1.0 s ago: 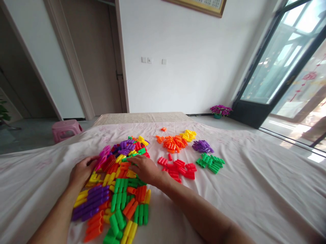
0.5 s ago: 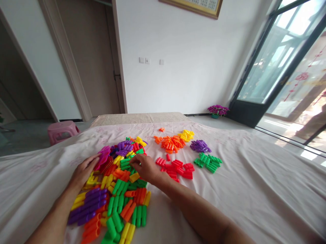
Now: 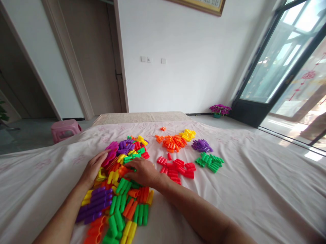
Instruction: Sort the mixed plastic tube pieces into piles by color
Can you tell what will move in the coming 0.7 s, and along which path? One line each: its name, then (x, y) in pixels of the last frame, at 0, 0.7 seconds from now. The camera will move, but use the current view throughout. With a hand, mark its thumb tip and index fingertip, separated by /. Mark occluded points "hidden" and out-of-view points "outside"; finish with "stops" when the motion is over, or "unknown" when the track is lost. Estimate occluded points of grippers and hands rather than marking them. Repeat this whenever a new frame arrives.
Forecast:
orange tube piece: (123, 171) (158, 138)
left hand: (109, 153)/(113, 151) (95, 154)/(101, 153)
right hand: (125, 177)/(125, 168) (160, 140)/(160, 139)

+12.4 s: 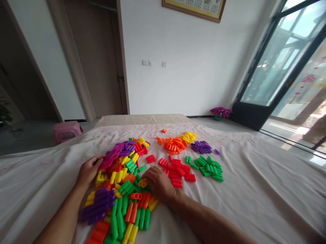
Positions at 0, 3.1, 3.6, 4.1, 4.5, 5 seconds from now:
right hand: (148, 179)/(141, 180) (184, 140)/(183, 138) (192, 140)/(189, 137) (200, 139)/(199, 139) (164, 158)/(158, 154) (151, 164)/(151, 159)

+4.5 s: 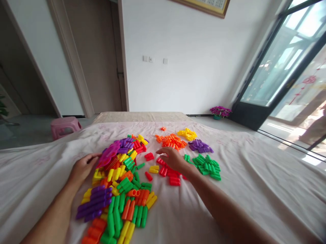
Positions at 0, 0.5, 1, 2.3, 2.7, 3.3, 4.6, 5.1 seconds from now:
red double tube piece: (149, 157) (151, 157) (167, 155) hidden hidden hidden hidden hidden
yellow tube piece: (155, 167) (155, 167) (155, 167) (178, 138) (190, 129) hidden hidden hidden
left hand: (99, 157)/(101, 155) (99, 157)/(101, 154) (99, 157)/(101, 155) (99, 157)/(101, 156) (99, 157)/(101, 155) (99, 157)/(101, 154) (102, 154)/(106, 148) (103, 154)/(107, 149)
right hand: (163, 156)/(157, 152) (150, 162)/(149, 157) (168, 161)/(163, 156) (177, 140)/(175, 139) (192, 133)/(190, 128) (148, 174)/(146, 171) (141, 139)/(141, 139) (139, 140)/(137, 138)

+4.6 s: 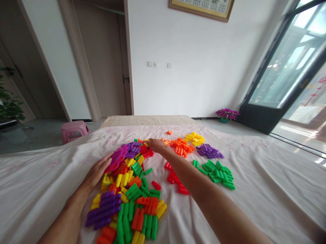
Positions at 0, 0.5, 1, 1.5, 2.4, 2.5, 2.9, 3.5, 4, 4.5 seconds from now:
small orange tube piece: hidden hidden (155, 162) (156, 163) (169, 147) hidden hidden hidden hidden hidden
yellow tube piece: hidden hidden hidden hidden hidden hidden hidden hidden (163, 151) (192, 137)
left hand: (110, 159)/(114, 153) (111, 159)/(115, 153) (106, 157)/(113, 155) (108, 159)/(109, 155) (105, 159)/(107, 157) stops
right hand: (148, 144)/(147, 144) (145, 144)/(143, 143) (156, 150)/(152, 148) (155, 168)/(155, 161) (172, 151)/(168, 148) (167, 151)/(164, 149) (154, 165)/(145, 157) (155, 163)/(149, 161) (169, 153)/(164, 151) (193, 139)/(191, 135)

